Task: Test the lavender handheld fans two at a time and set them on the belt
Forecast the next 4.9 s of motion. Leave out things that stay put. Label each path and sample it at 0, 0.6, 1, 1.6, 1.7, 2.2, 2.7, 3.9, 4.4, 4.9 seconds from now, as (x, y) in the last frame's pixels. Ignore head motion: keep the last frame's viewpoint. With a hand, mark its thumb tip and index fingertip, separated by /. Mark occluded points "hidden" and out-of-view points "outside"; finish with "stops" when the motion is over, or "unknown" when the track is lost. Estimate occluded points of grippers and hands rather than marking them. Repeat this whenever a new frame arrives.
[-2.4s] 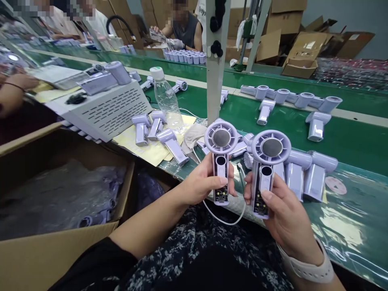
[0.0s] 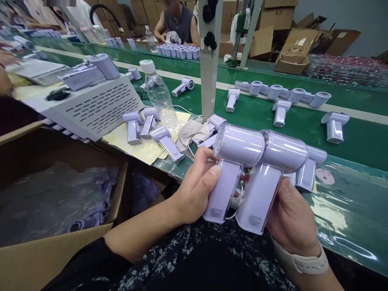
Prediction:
lavender handheld fan: (229, 170) (226, 166) (235, 170) (236, 173) (241, 174) (246, 173) (255, 171) hidden hidden hidden
lavender handheld fan: (267, 178) (269, 182) (277, 181) (268, 182) (291, 188) (303, 181) (317, 174) hidden hidden hidden
lavender handheld fan: (281, 112) (281, 112) (281, 112) (281, 112) (281, 112) (281, 112) (281, 112) (311, 118) (219, 137) (162, 145)
lavender handheld fan: (335, 126) (335, 126) (335, 126) (335, 126) (335, 126) (335, 126) (335, 126) (330, 120) (240, 124) (170, 128)
left hand: (221, 167)/(219, 163) (226, 163)/(238, 165) (236, 177)/(237, 158) (238, 182)/(240, 160) (236, 190)/(242, 161) unknown
right hand: (279, 170)/(259, 169) (277, 168)/(260, 178) (288, 169)/(273, 164) (273, 172)/(263, 164) (266, 196)/(271, 169) unknown

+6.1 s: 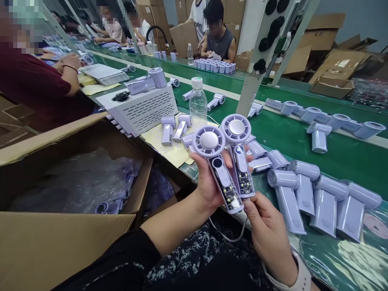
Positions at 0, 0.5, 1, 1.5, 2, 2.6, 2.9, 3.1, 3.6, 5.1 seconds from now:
lavender handheld fan: (218, 166) (222, 171) (218, 170) (215, 159) (241, 158) (267, 177) (266, 176) (264, 178) (265, 180) (282, 197)
lavender handheld fan: (239, 152) (241, 153) (237, 150) (231, 141) (294, 176) (299, 191) (298, 193) (295, 193) (294, 197) (318, 215)
white charging cable: (229, 240) (238, 242) (236, 243) (235, 238) (250, 246) stops
left hand: (191, 149)/(227, 167) (198, 162)/(236, 174) (195, 173)/(232, 176) (195, 157)/(224, 157) (241, 165)/(242, 163) (269, 201)/(261, 185) (268, 203)/(260, 184) (267, 199)/(259, 182) (266, 191)/(257, 181) (271, 202)/(260, 183)
right hand: (243, 198)/(239, 214) (253, 195)/(247, 215) (251, 189)/(251, 209) (268, 185)/(259, 200) (278, 191)/(274, 186) (292, 205)/(283, 192) (291, 206)/(280, 192) (292, 206)/(279, 194) (292, 204)/(279, 195) (336, 211)/(301, 203)

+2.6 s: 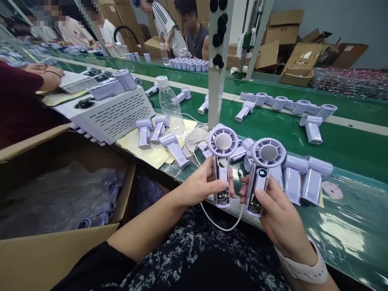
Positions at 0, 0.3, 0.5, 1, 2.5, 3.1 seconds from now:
lavender handheld fan: (222, 162) (223, 162) (223, 164) (224, 166) (233, 177) (238, 171)
lavender handheld fan: (264, 171) (263, 173) (259, 174) (260, 178) (271, 188) (285, 196)
left hand: (231, 183)/(228, 171) (231, 186)/(229, 171) (231, 182)/(228, 169) (230, 176)/(226, 169) (226, 182)/(224, 169) (236, 171)/(247, 170)
right hand: (255, 185)/(250, 175) (254, 185)/(248, 175) (255, 185)/(247, 177) (255, 183)/(246, 178) (280, 181)/(256, 180) (297, 181)/(272, 190)

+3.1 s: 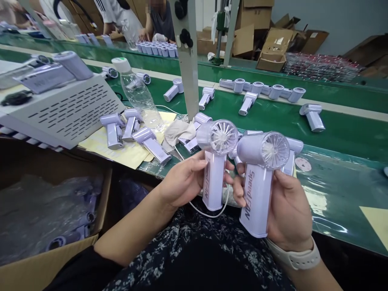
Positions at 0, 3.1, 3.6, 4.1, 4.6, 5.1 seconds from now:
lavender handheld fan: (313, 116) hidden hidden (264, 182) (187, 205) (188, 197)
lavender handheld fan: (247, 103) (247, 103) (246, 154) (244, 212) (197, 194) (200, 180)
white charging cable: (209, 216) (209, 216) (209, 216) (209, 216) (209, 216) (176, 270)

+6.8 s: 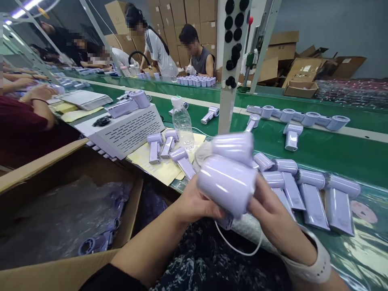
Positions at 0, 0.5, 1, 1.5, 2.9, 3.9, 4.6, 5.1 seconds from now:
lavender handheld fan: (233, 150) (296, 190) (283, 194) (282, 198) (291, 211) (301, 208) (319, 217) (361, 227)
lavender handheld fan: (216, 176) (232, 177) (240, 180) (234, 181) (246, 191) (255, 198) (264, 201) (252, 196)
right hand: (246, 193)/(242, 173) (285, 210)/(274, 197) (276, 209)/(265, 200) (277, 203)/(267, 205) (304, 203)/(280, 193) (316, 199)/(295, 193) (293, 225)/(294, 194) unknown

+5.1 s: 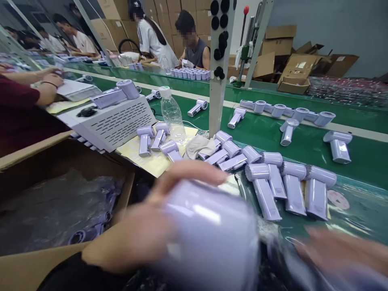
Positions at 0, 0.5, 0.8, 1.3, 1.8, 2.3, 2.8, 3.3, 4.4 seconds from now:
lavender handheld fan: (326, 206) (365, 215) (331, 174) hidden hidden hidden hidden hidden hidden
lavender handheld fan: (236, 181) (219, 170) (306, 161) hidden hidden hidden hidden hidden hidden
lavender handheld fan: (338, 145) (338, 145) (338, 145) (356, 136) (310, 125) (223, 169) (199, 164) (215, 152) (199, 153)
lavender handheld fan: (289, 129) (289, 129) (289, 129) (289, 129) (291, 104) (208, 170) (188, 177) (202, 159) (189, 162)
white charging cable: (226, 232) (226, 232) (226, 232) (226, 232) (226, 232) (226, 232) (226, 232) (213, 237) (198, 210)

